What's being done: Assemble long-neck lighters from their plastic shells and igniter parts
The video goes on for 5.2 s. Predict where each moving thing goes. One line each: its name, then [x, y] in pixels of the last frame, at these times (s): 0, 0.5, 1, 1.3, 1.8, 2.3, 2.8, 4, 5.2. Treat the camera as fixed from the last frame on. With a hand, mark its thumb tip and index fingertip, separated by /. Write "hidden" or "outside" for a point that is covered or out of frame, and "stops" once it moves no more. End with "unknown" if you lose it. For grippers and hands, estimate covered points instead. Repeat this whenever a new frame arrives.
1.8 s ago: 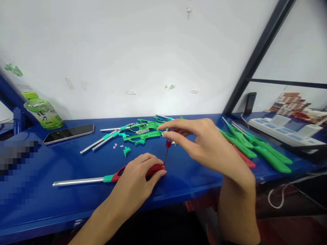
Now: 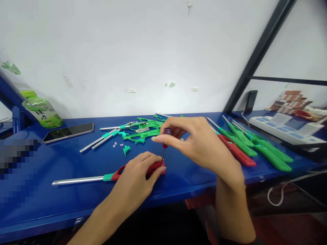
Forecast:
left hand: [163, 165]/[164, 165] [160, 161]/[162, 167] [160, 162]/[163, 168] [160, 162]/[162, 169] [160, 162]/[162, 169] [160, 163]/[162, 170] [161, 163]/[163, 171] [162, 165]/[165, 171] [162, 164]/[166, 172]
right hand: [154, 135]/[162, 142] [158, 135]/[149, 132] [160, 134]/[151, 134] [157, 136]/[157, 138] [150, 146]/[158, 145] [151, 146]/[159, 139] [157, 143]/[159, 137] [170, 135]/[164, 136] [162, 137]/[168, 141]

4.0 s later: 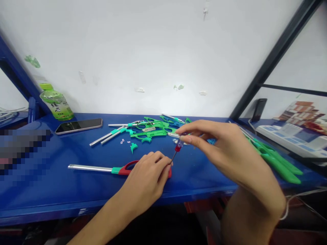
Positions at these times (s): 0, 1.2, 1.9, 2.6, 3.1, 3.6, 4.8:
small red and purple screwdriver: [178, 148] [177, 149] [177, 151] [176, 151] [174, 149] [174, 150] [172, 153]
right hand: [182, 136]/[176, 136] [174, 137]/[180, 141] [167, 142]/[178, 143] [179, 144]/[169, 137] [172, 144]/[161, 141] [173, 146]/[167, 147] [174, 147]/[168, 149]

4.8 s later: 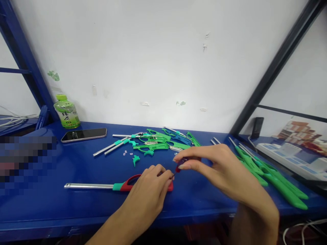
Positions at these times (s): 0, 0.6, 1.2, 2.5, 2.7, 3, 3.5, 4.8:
red long-neck lighter: [127, 186] [129, 185] [130, 185] [186, 187] [192, 178] [200, 173] [176, 189] [220, 161]
small red and purple screwdriver: [178, 169] [179, 167] [182, 163] [174, 175] stops
left hand: [169, 178]/[173, 185] [168, 176]/[172, 183] [170, 185]/[174, 178] [221, 244]/outside [210, 242]/outside [192, 216]/[205, 224] [161, 173]/[172, 167] [162, 174]/[176, 164]
right hand: [180, 163]/[173, 164] [171, 159]/[186, 162] [173, 154]/[191, 158] [197, 181]/[185, 183] [206, 196]/[185, 189] [194, 184]/[185, 174] [194, 220]/[181, 176] [224, 178]/[221, 160]

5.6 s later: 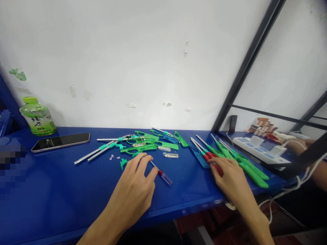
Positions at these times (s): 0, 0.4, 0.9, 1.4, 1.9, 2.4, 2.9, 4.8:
blue lighter shell half: [165, 135] [165, 135] [165, 135] [165, 135] [163, 135] [145, 164] [131, 188] [132, 190]
metal nozzle tube with green collar and wires: [100, 149] [100, 149] [100, 149] [100, 149] [100, 149] [99, 150] [98, 137] [90, 144]
left hand: [150, 174]/[157, 171] [151, 175]/[158, 173] [151, 177]/[159, 174] [151, 177]/[159, 176] [120, 158]/[129, 156] [94, 158]/[93, 163] [78, 135]/[82, 135] [72, 152]/[73, 151]
right hand: [212, 164]/[208, 162] [205, 159]/[204, 157] [199, 162]/[200, 161] [181, 144]/[180, 139] [169, 142]/[169, 136] [160, 172]/[155, 159] [145, 198]/[139, 180] [125, 172]/[122, 168]

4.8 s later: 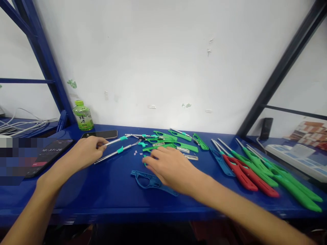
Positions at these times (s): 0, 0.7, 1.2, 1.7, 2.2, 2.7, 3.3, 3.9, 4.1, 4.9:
blue lighter shell half: [154, 182] [154, 182] [154, 182] [154, 182] [154, 182] [158, 188] [163, 183] [164, 188] [165, 189] [166, 190]
metal nozzle tube with green collar and wires: [120, 140] [117, 134] [117, 121] [97, 109] [107, 114] [120, 172] [126, 187] [127, 185] [128, 185] [128, 180]
metal nozzle tube with green collar and wires: [117, 152] [121, 141] [155, 102] [124, 138] [104, 148] [107, 148] stops
left hand: [107, 145]/[107, 145] [103, 142]/[106, 146] [105, 133]/[103, 143] [89, 125]/[90, 133] [96, 128]/[94, 135] [98, 180]/[104, 174] [105, 190]/[114, 181] [135, 187]/[140, 185] [137, 187]/[140, 185] [139, 182]/[144, 182]
right hand: [149, 167]/[146, 163] [131, 134]/[126, 135] [142, 109]/[143, 110] [126, 143]/[124, 138] [129, 155]/[133, 154] [163, 195]/[156, 185] [168, 190]/[161, 187] [167, 194]/[161, 187] [168, 194]/[167, 163] [170, 196]/[165, 169]

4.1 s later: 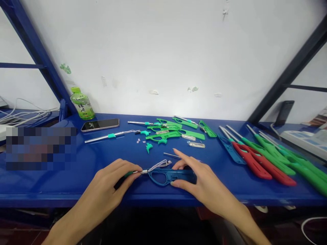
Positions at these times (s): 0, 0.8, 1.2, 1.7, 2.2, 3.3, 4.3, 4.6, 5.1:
metal nozzle tube with green collar and wires: [129, 174] [130, 168] [128, 173] [128, 171] [128, 171] [126, 171] [127, 171] [130, 171] [136, 173]
left hand: [140, 174]/[143, 172] [142, 170]/[147, 169] [140, 173]/[147, 171] [134, 172]/[149, 170] [131, 172]/[148, 170] [136, 173]/[149, 169] [136, 174]/[148, 169] [140, 168]/[146, 157] [144, 147]/[141, 151]
right hand: [173, 181]/[171, 151] [174, 183]/[169, 156] [173, 183]/[168, 157] [173, 182]/[168, 156] [173, 182]/[168, 158] [166, 165]/[165, 167] [171, 180]/[170, 178] stops

